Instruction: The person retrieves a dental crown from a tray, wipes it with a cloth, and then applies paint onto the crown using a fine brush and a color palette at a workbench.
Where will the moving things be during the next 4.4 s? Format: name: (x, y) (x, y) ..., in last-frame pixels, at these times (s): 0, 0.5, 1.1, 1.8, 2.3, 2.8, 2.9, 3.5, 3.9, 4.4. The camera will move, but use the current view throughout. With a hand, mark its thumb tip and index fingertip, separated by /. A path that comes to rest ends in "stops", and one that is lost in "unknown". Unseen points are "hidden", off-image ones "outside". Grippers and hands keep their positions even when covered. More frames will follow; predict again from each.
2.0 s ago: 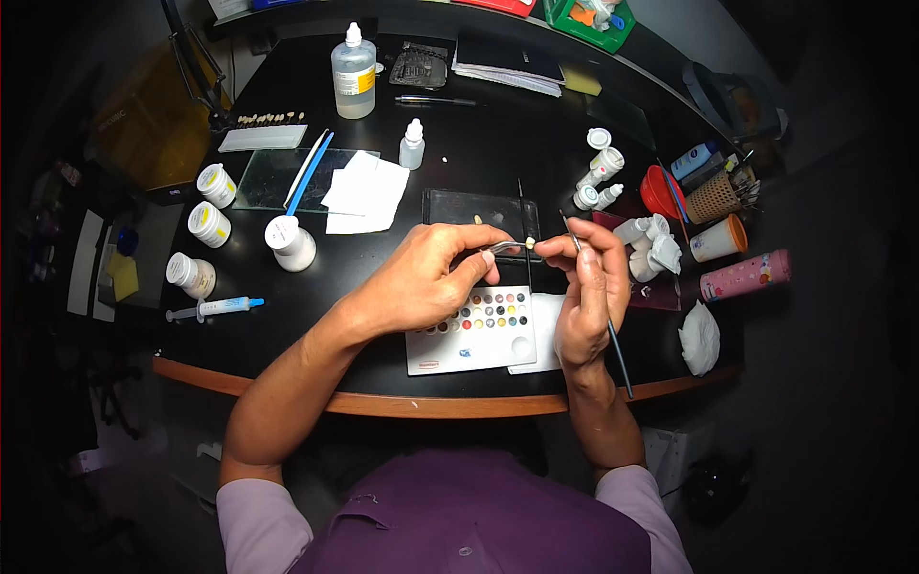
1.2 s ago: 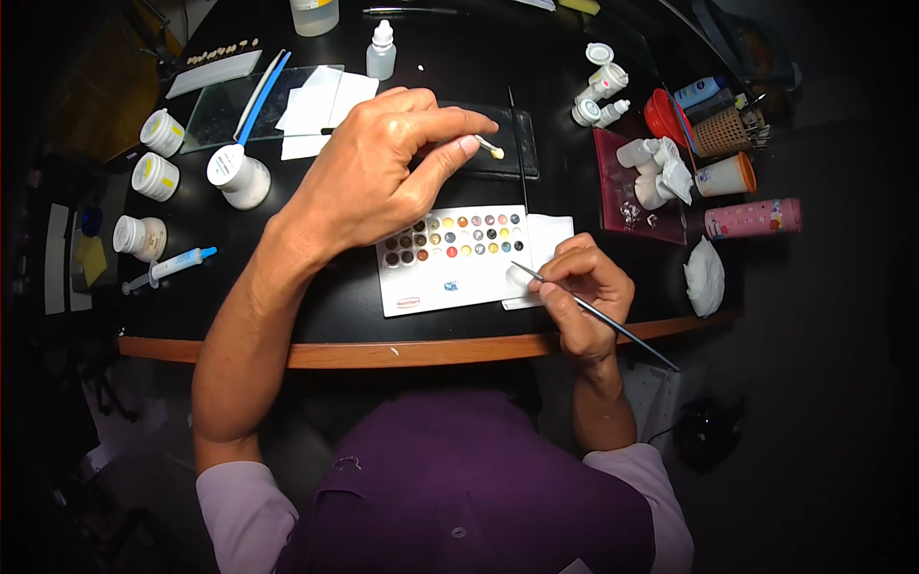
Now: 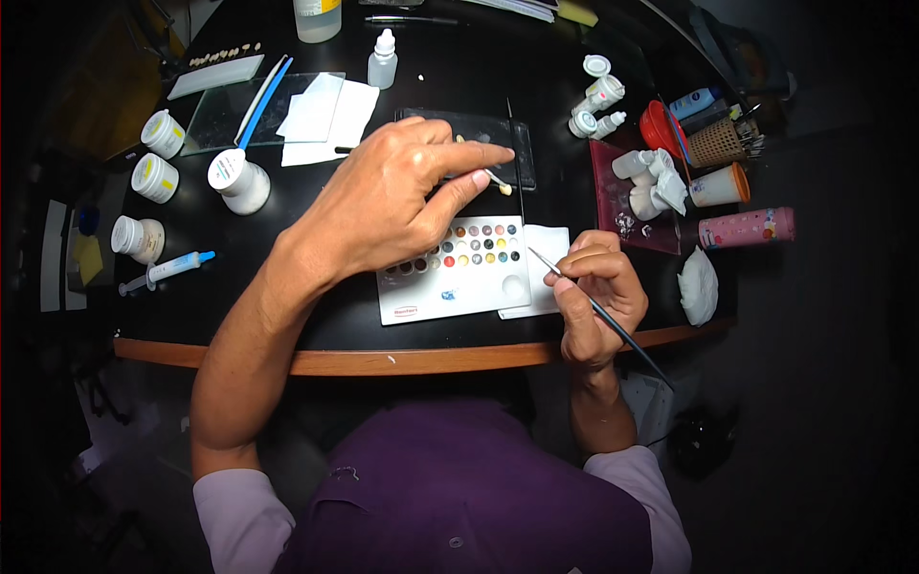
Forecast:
small ivory dental crown: (505, 188) (520, 210) (520, 210) (522, 212) (521, 210) (521, 211) (523, 209) (520, 206) (524, 207) (538, 183)
metal tweezers: (490, 177) (505, 196) (506, 197) (508, 198) (506, 196) (507, 197) (508, 196) (506, 194) (507, 195) (516, 181)
fine paintbrush with dark handle: (603, 314) (593, 305) (589, 313) (589, 317) (583, 325) (588, 318) (594, 313) (587, 311) (589, 315) (581, 295)
left hand: (478, 180)/(493, 159) (495, 203)/(508, 181) (496, 205)/(511, 182) (498, 205)/(511, 186) (496, 205)/(510, 185) (496, 203)/(516, 183) (496, 202)/(521, 178) (497, 200)/(523, 180) (499, 201)/(521, 182) (503, 192)/(511, 176)
right hand: (558, 278)/(563, 272) (550, 247)/(565, 253) (543, 251)/(560, 259) (540, 252)/(563, 261) (540, 253)/(553, 260) (540, 255)/(565, 266) (543, 251)/(568, 260) (538, 248)/(561, 256) (543, 250)/(565, 259) (547, 227)/(569, 236)

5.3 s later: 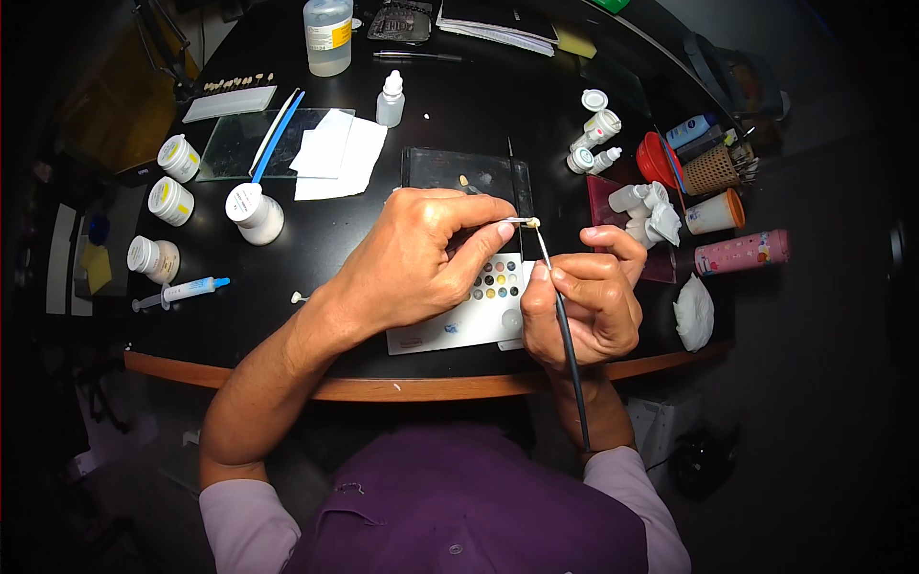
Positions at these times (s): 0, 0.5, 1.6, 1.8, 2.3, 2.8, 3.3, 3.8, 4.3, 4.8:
small ivory dental crown: (533, 222) (533, 223) (533, 224) (531, 232) (527, 262) (524, 262) (527, 263) (527, 253) stops
metal tweezers: (514, 221) (513, 221) (512, 221) (513, 227) (510, 249) stops
fine paintbrush with dark handle: (567, 337) (566, 336) (565, 341) (591, 335) (608, 326) (603, 329) (605, 328) (599, 336) (581, 344) (579, 345)
left hand: (503, 233)/(507, 219) (501, 231)/(507, 220) (501, 232)/(508, 219) (502, 233)/(511, 222) (501, 254)/(509, 246) (499, 254)/(506, 247) (503, 256)/(516, 246) (496, 250)/(506, 238) (484, 253)/(487, 244) (483, 252)/(488, 242)
right hand: (538, 268)/(552, 280) (538, 269)/(553, 280) (539, 273)/(552, 283) (552, 283)/(572, 287) (564, 292)/(582, 296) (557, 294)/(575, 299) (560, 296)/(579, 298) (559, 291)/(575, 295) (541, 284)/(555, 292) (541, 290)/(556, 297)

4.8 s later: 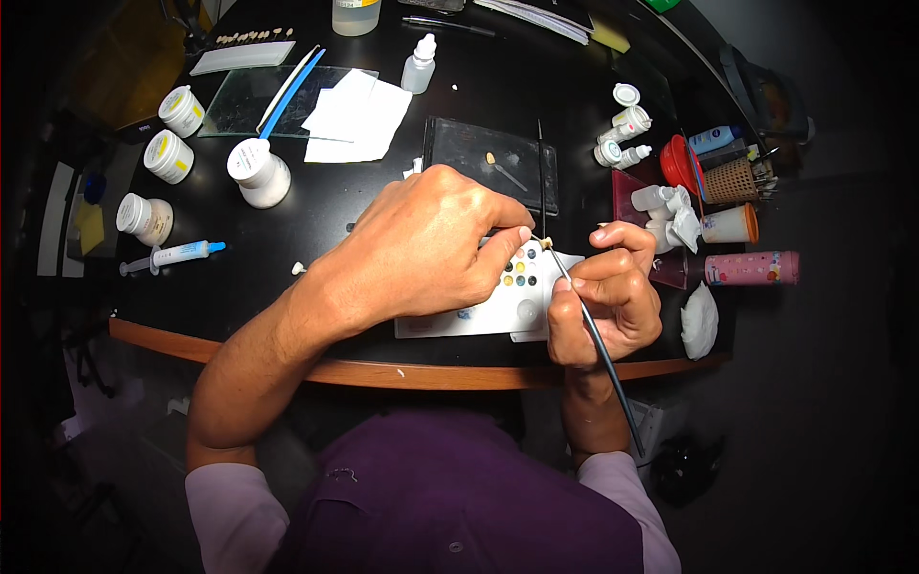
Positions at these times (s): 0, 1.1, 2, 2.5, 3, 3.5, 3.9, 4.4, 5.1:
small ivory dental crown: (546, 243) (531, 222) (534, 231) (533, 231) (533, 231) (534, 231) (558, 254) (543, 259) (537, 273)
metal tweezers: (533, 237) (520, 216) (522, 225) (521, 225) (521, 225) (522, 224) (540, 240) (530, 243) (523, 255)
fine paintbrush with dark handle: (600, 346) (602, 361) (595, 333) (592, 333) (585, 336) (590, 333) (638, 328) (615, 339) (615, 348)
left hand: (508, 236)/(512, 226) (497, 213)/(496, 208) (500, 221)/(498, 216) (501, 221)/(496, 218) (498, 222)/(496, 216) (502, 222)/(499, 214) (527, 241)/(531, 232) (517, 248)/(547, 238) (504, 259)/(539, 246)
right hand: (565, 283)/(582, 293) (554, 328)/(559, 335) (553, 267)/(566, 280) (551, 269)/(566, 283) (549, 272)/(561, 283) (553, 271)/(567, 285) (598, 294)/(616, 296) (570, 300)/(597, 306) (576, 309)/(598, 313)

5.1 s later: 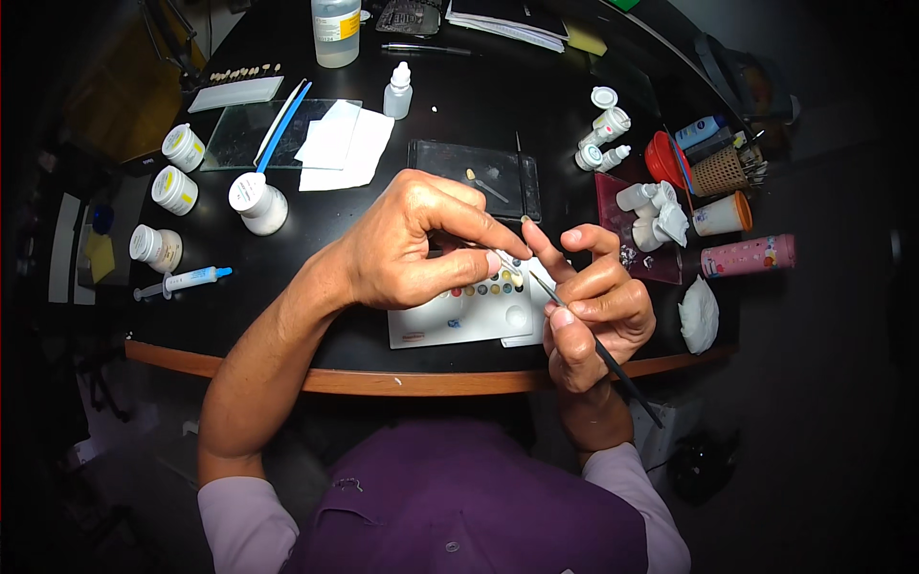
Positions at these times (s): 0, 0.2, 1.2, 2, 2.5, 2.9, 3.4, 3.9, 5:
fine paintbrush with dark handle: (595, 344) (598, 354) (617, 348) (593, 358) (597, 362) (607, 365) (607, 359) (605, 364) (602, 368)
left hand: (483, 268)/(516, 253) (482, 275)/(512, 260) (477, 257)/(494, 237) (486, 258)/(494, 238) (484, 259)/(491, 240) (483, 261)/(490, 240) (482, 279)/(509, 261) stops
right hand: (554, 309)/(575, 312) (551, 313)/(572, 319) (566, 317)/(579, 322) (537, 332)/(546, 336) (544, 332)/(553, 338) (559, 332)/(570, 339) (557, 312)/(574, 319) (554, 318)/(568, 326) (547, 320)/(572, 328)

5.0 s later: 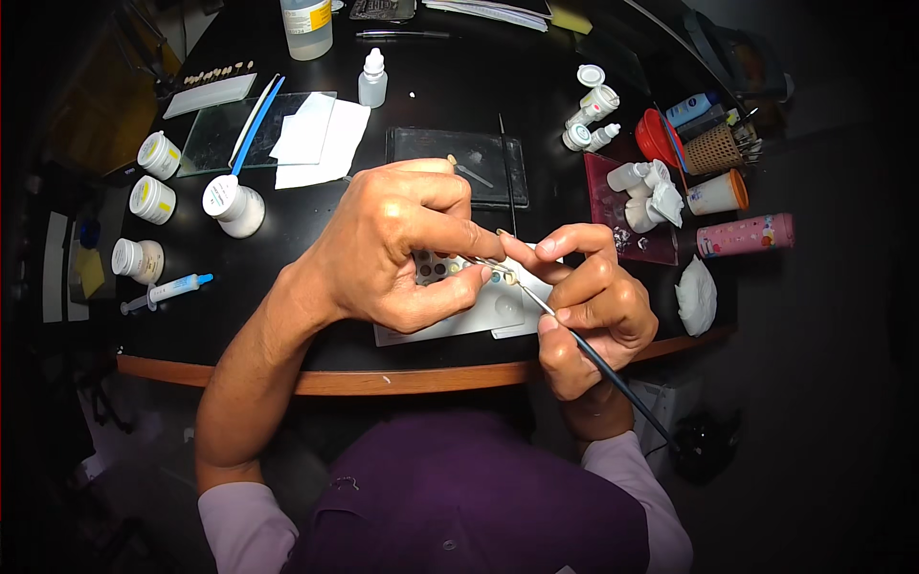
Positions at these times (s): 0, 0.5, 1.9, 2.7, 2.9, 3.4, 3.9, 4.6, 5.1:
small ivory dental crown: (510, 278) (510, 278) (510, 263) (522, 202) (526, 183) stops
metal tweezers: (487, 263) (487, 263) (494, 249) (502, 205) (508, 193) (521, 192) (521, 190) (475, 263) (479, 249)
fine paintbrush with dark handle: (597, 360) (598, 360) (606, 329) (596, 309) (575, 306) (566, 309) stops
left hand: (459, 274)/(498, 250) (461, 273)/(501, 251) (478, 248)/(520, 245) (492, 207)/(505, 207) (499, 197)/(519, 206) (512, 195)/(534, 208) (501, 201)/(533, 214) (503, 200)/(529, 215) (506, 193)/(529, 211)
right hand: (537, 311)/(564, 319) (537, 309)/(562, 320) (549, 295)/(575, 295) (555, 269)/(574, 268) (539, 255)/(557, 256) (544, 243)/(559, 240) (538, 235)/(549, 241) (536, 239)/(551, 246) (529, 238)/(549, 247)

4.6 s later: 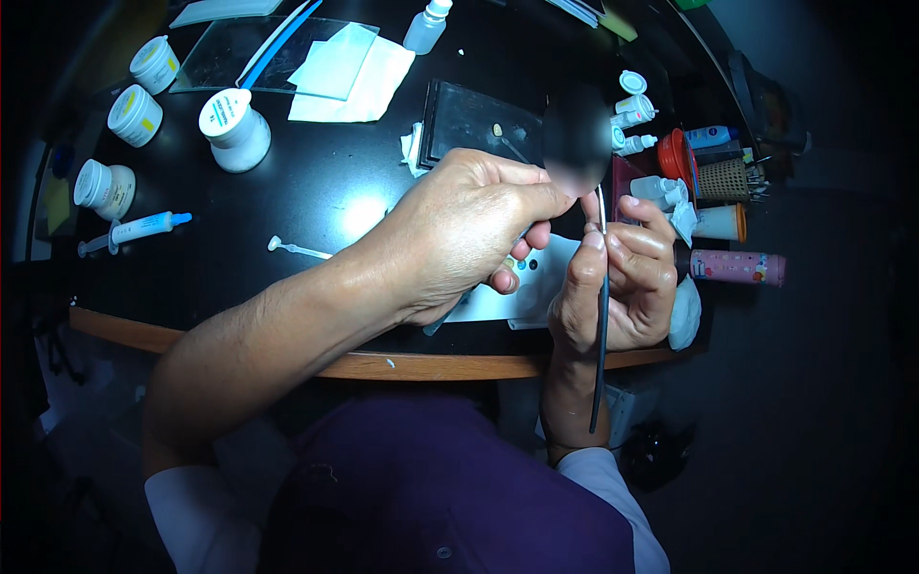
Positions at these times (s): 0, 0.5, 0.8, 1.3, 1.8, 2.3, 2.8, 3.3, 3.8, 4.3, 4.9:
small ivory dental crown: (595, 176) (593, 176) (594, 175) (595, 174) (594, 176) (595, 180) (583, 172) (580, 183) (584, 201) (563, 126) (490, 35)
metal tweezers: (514, 247) (521, 232) (520, 230) (518, 227) (519, 226) (518, 230) (564, 180) (560, 188) (564, 199) (541, 121) (417, 46)
fine paintbrush with dark handle: (603, 309) (601, 309) (601, 310) (604, 304) (607, 308) (612, 305) (641, 294) (635, 293) (643, 303) (671, 293) (527, 161)
left hand: (566, 188)/(577, 208) (571, 180)/(576, 203) (572, 178)/(579, 203) (573, 175)/(580, 203) (573, 179)/(578, 204) (569, 187)/(577, 214) (565, 176)/(561, 208) (550, 185)/(553, 214) (558, 200)/(551, 215) (525, 116)/(523, 121) (444, 35)/(448, 24)
right hand: (584, 234)/(603, 245) (577, 232)/(600, 246) (575, 233)/(597, 247) (582, 230)/(604, 241) (584, 236)/(607, 248) (590, 237)/(610, 248) (612, 239)/(628, 241) (601, 245)/(623, 245) (615, 261)/(633, 257) (639, 241)/(659, 237) (535, 115)/(516, 96)

